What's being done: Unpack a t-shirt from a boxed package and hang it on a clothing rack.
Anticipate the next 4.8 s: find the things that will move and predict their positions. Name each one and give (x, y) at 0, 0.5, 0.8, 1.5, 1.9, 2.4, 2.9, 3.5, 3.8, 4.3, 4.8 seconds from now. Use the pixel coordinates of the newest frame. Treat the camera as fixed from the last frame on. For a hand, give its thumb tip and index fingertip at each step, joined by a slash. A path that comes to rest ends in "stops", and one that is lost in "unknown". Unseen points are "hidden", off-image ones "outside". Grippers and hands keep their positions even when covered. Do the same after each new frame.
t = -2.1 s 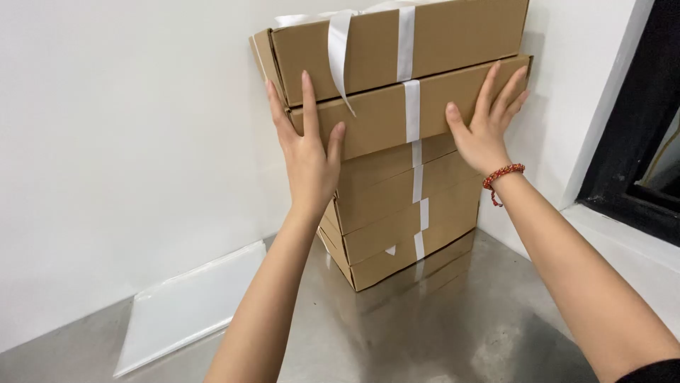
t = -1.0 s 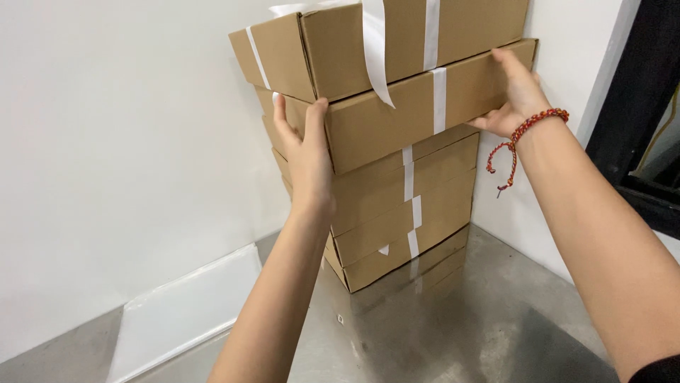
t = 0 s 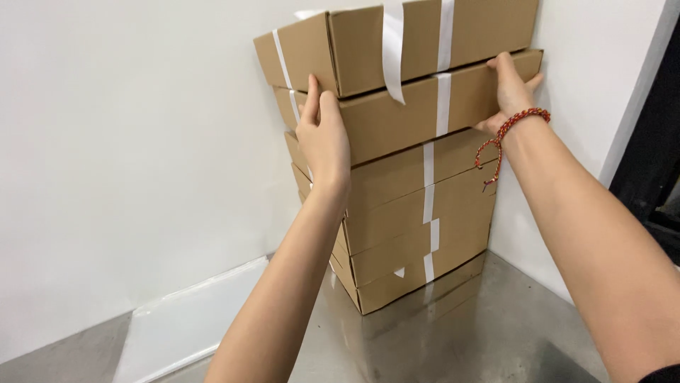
ribbon-tied cardboard box with dangling ribbon end: (395, 45) (389, 52) (383, 52) (371, 81) stops
ribbon-tied cardboard box: (409, 110) (406, 111) (399, 106) (385, 128) stops
left hand: (328, 98)/(315, 79) (376, 140)/(367, 98) (371, 146)/(358, 101) (355, 213)/(356, 166) (388, 285)/(392, 266) outside unknown
right hand: (494, 62)/(524, 64) (430, 120)/(473, 86) (420, 120)/(456, 83) (474, 178)/(502, 142) (500, 240)/(492, 211) unknown

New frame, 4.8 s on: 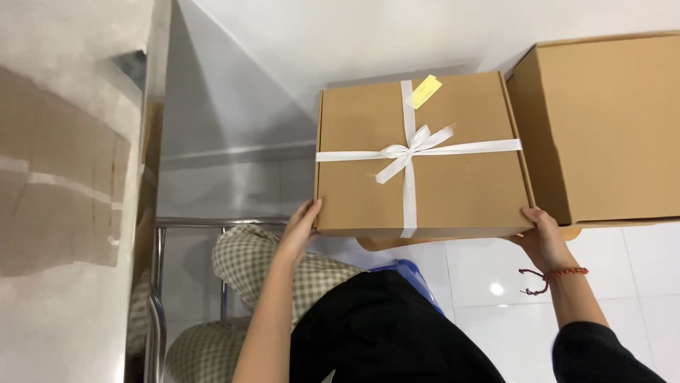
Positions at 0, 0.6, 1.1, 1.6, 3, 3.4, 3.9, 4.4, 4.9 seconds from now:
cardboard mailer box: (421, 155) outside hidden hidden hidden hidden hidden hidden hidden
white ribbon: (410, 151) outside hidden hidden hidden hidden hidden hidden hidden
yellow paper tag: (425, 90) outside hidden hidden hidden hidden hidden hidden hidden
left hand: (318, 200)/(318, 202) outside outside unknown
right hand: (528, 211)/(508, 207) (200, 96)/(193, 92) outside outside unknown

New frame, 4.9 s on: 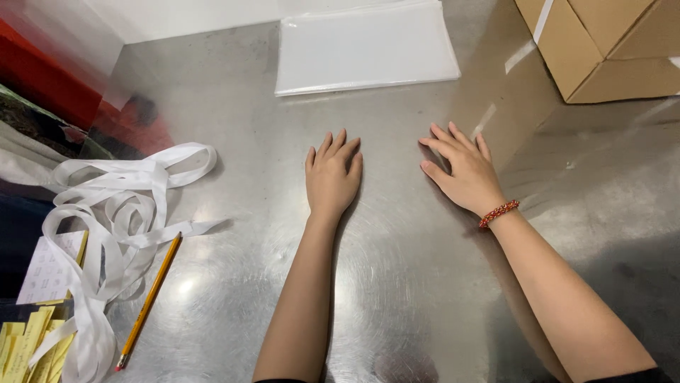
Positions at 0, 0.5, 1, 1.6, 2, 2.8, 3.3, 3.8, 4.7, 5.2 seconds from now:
left hand: (358, 155)/(357, 141) (360, 160)/(357, 139) (362, 159)/(358, 138) (363, 161)/(358, 139) (365, 161)/(360, 139) (412, 106)/(412, 55) outside unknown
right hand: (424, 163)/(421, 143) (419, 164)/(417, 143) (422, 162)/(418, 143) (430, 159)/(422, 145) (430, 155)/(422, 145) outside unknown

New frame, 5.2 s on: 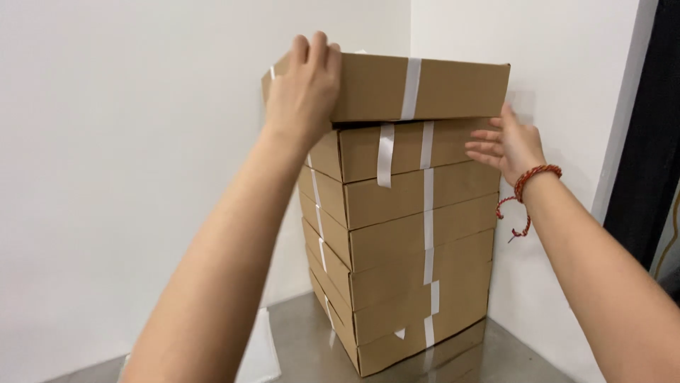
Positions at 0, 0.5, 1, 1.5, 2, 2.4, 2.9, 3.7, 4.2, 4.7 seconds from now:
cardboard mailer box: (388, 88) (292, 130) (144, 284) outside outside outside stops
white ribbon: (411, 88) (261, 128) (5, 332) outside outside outside stops
yellow paper tag: hidden hidden hidden (188, 323) (204, 342) (213, 343) (212, 344) (214, 352) outside outside
left hand: (309, 92)/(325, 52) (138, 156)/(133, 93) outside outside outside outside outside outside outside outside
right hand: (507, 102)/(491, 119) (451, 74)/(407, 99) (377, 218)/(352, 216) (296, 361)/(290, 361) (278, 365)/(290, 336) (224, 325)/(237, 315) (214, 343)/(228, 331) (222, 341)/(224, 325) (120, 374)/(121, 367) outside

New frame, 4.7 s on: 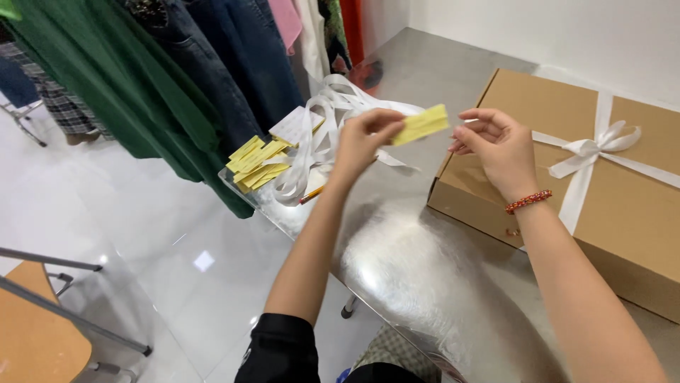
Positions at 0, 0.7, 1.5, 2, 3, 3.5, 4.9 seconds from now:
white ribbon: (595, 149) (595, 149) (581, 143) (591, 142) (587, 147) (588, 145) (632, 151)
yellow paper tag: (420, 124) (256, 161) hidden hidden hidden hidden hidden
left hand: (406, 126)/(402, 113) (255, 155)/(254, 155) (570, 169)/(563, 148) (564, 136)/(555, 135) (583, 136)/(584, 130) (568, 153)/(579, 125) (493, 126)/(485, 87)
right hand: (459, 130)/(464, 115) (462, 141)/(463, 122) (615, 148)/(637, 112) (665, 130)/(666, 129) (617, 157)/(617, 154) (598, 162)/(607, 149) outside

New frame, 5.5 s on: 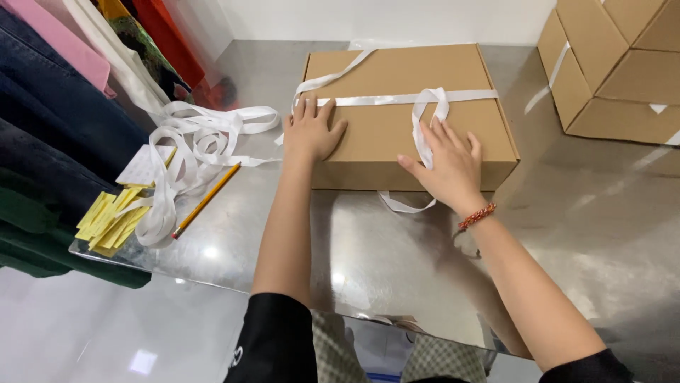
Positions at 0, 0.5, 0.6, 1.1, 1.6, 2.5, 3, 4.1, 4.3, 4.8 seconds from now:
cardboard mailer box: (404, 117) (380, 95) (385, 96) (384, 106) (392, 105) (406, 125) (409, 181) (454, 63) (432, 69) (408, 78)
white ribbon: (429, 102) (403, 98) (417, 145) (385, 90) (385, 90) (420, 79) (382, 135) (359, 185) (350, 191) (343, 207)
left hand: (345, 121)/(333, 103) (334, 116)/(320, 95) (337, 116)/(323, 92) (343, 122)/(343, 107) (351, 119)/(348, 103) (408, 110)/(411, 94) (428, 76)/(449, 61) (303, 158)/(325, 145) (321, 185)/(346, 195) (323, 182)/(344, 159)
right hand: (399, 156)/(422, 123) (479, 136)/(484, 154) (533, 126)/(521, 151) (540, 155)/(547, 143) (507, 138)/(479, 176) (493, 111)/(496, 139) (558, 138)/(534, 161) (547, 61)/(531, 105) (504, 67)/(506, 106) (462, 100)/(478, 136)

